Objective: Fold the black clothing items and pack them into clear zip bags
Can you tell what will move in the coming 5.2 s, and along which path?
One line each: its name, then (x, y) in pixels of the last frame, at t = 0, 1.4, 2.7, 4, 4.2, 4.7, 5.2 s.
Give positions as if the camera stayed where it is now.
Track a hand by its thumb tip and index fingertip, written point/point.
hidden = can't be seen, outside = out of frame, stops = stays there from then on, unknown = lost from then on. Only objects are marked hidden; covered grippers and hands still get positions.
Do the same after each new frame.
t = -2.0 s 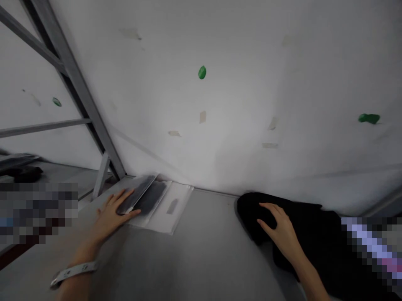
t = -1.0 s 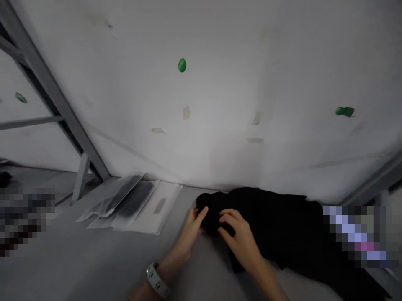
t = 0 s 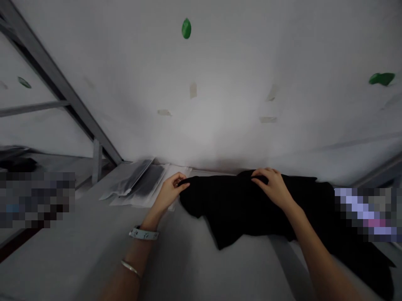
black fabric garment: (232, 205) (239, 208) (235, 217) (219, 203) (218, 199) (228, 198) (234, 208)
left hand: (192, 183)/(186, 183) (185, 188)/(195, 184) (203, 191)/(206, 188) (199, 193)/(203, 179) (208, 198)/(214, 182) (229, 218)/(240, 205) (231, 213)/(236, 201)
right hand: (254, 177)/(252, 177) (276, 204)/(268, 198) (207, 226)/(207, 203) (215, 223)/(214, 200) (226, 211)/(222, 195) (245, 200)/(245, 189) (241, 204)/(234, 198)

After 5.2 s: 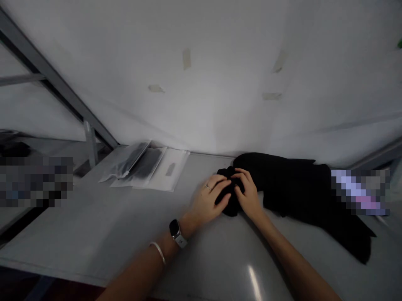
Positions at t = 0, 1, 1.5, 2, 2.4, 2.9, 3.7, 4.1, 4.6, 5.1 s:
black fabric garment: (230, 189) (222, 194) (222, 192) (222, 192) (223, 190) (224, 189) (221, 189) (223, 192) (222, 192) (216, 188)
clear zip bag: (169, 169) (172, 166) (172, 166) (182, 178) (190, 184) (191, 185) (194, 180) (202, 175) (204, 171) (207, 166)
left hand: (227, 193)/(231, 182) (177, 169)/(175, 166) (173, 171)/(173, 173) (195, 168)/(187, 176) (211, 179)/(206, 191) (208, 188)/(209, 190) (208, 180)/(208, 187) (219, 186)/(221, 192) (212, 181)/(220, 173) (212, 183)/(223, 174)
right hand: (237, 185)/(230, 179) (214, 210)/(218, 176) (220, 208)/(217, 178) (219, 212)/(217, 179) (223, 202)/(219, 178) (224, 201)/(219, 177) (223, 201)/(215, 186) (218, 195)/(215, 179) (219, 201)/(217, 179) (211, 187)/(208, 174)

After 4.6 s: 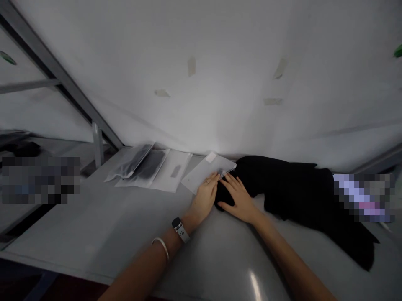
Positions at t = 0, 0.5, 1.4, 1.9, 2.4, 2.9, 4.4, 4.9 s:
black fabric garment: (224, 194) (218, 190) (213, 181) (221, 174) (218, 173) (213, 171) (218, 170) (228, 192)
clear zip bag: (207, 172) (208, 167) (210, 165) (216, 168) (214, 168) (212, 169) (217, 170) (224, 191)
left hand: (214, 183)/(221, 175) (214, 184)/(225, 177) (197, 177)/(207, 167) (207, 186)/(216, 173) (203, 184)/(212, 170) (195, 176)/(207, 171) (191, 169)/(196, 169) (226, 204)/(230, 198)
right hand: (220, 203)/(218, 181) (213, 189)/(210, 176) (219, 182)/(220, 171) (236, 175)/(232, 174) (219, 179)/(219, 168) (220, 185)/(220, 170) (250, 179)/(245, 182) (243, 187)/(235, 182)

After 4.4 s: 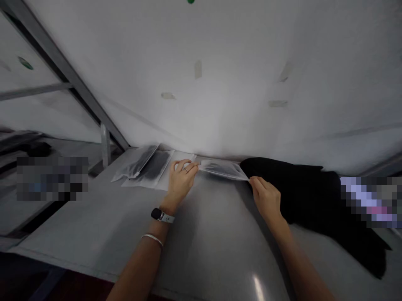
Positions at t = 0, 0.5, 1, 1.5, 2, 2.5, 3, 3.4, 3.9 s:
black fabric garment: (223, 171) (233, 193) (206, 164) (125, 156) (121, 157) (125, 157) (132, 157) stops
clear zip bag: (222, 171) (229, 191) (204, 165) (124, 156) (120, 157) (124, 157) (132, 157) stops
black fabric garment: (311, 199) (311, 199) (311, 199) (311, 199) (311, 199) (311, 199) (314, 201) (284, 200) (294, 197)
left hand: (195, 169)/(201, 170) (231, 205)/(235, 199) (197, 173)/(205, 160) (115, 171)/(118, 155) (115, 175)/(117, 160) (124, 177)/(125, 163) (127, 174)/(133, 160) (183, 165)/(188, 161) (226, 170)/(233, 161)
right hand: (255, 181)/(250, 183) (248, 188)/(240, 183) (245, 184)/(249, 172) (245, 184)/(244, 177) (247, 183)/(250, 176) (249, 184)/(252, 174) (252, 181)/(249, 179) (223, 194)/(217, 188) (243, 184)/(238, 179)

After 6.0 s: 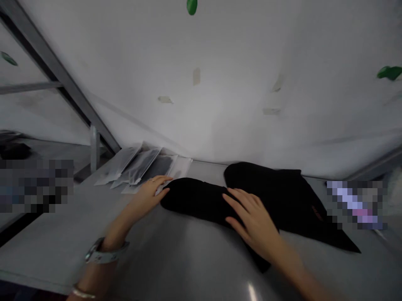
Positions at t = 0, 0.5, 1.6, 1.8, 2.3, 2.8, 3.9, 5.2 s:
black fabric garment: (217, 207) (230, 213) (235, 214) (235, 212) (239, 220) (242, 217) (218, 205) (210, 214)
left hand: (169, 188)/(175, 182) (189, 172)/(185, 175) (207, 196)/(203, 191) (203, 192)/(201, 185) (235, 198)/(241, 179) (233, 192)/(238, 188) (217, 191)/(209, 182) (180, 177)/(182, 178)
right hand: (229, 216)/(223, 196) (198, 215)/(200, 192) (212, 204)/(209, 188) (215, 203)/(209, 195) (241, 190)/(235, 186) (239, 184)/(240, 178) (232, 189)/(228, 180) (205, 230)/(204, 193)

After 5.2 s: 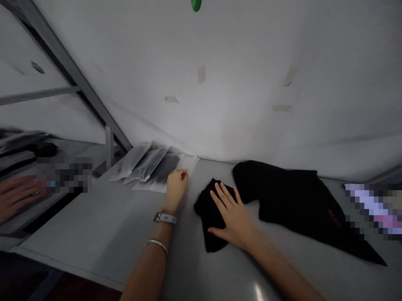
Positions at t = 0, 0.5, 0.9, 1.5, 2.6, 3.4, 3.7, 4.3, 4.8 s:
black fabric garment: (215, 212) (215, 214) (223, 199) (224, 195) (233, 195) (224, 207) (221, 207) (219, 213) (217, 215)
clear zip bag: (185, 169) (188, 167) (193, 176) (195, 179) (214, 171) (193, 194) (190, 195) (189, 195) (194, 185)
left hand: (187, 174)/(189, 176) (192, 174)/(193, 177) (202, 185)/(203, 186) (212, 189)/(215, 187) (214, 186)/(218, 186) (217, 182)/(220, 179) (209, 178)/(214, 174) (212, 185)/(219, 180) (220, 189)/(226, 184)
right hand: (211, 227)/(209, 191) (209, 232)/(207, 195) (230, 211)/(219, 189) (231, 206)/(221, 187) (232, 202)/(225, 181) (216, 222)/(213, 193) (216, 218)/(216, 189) (218, 219)/(211, 199) (213, 215)/(211, 195)

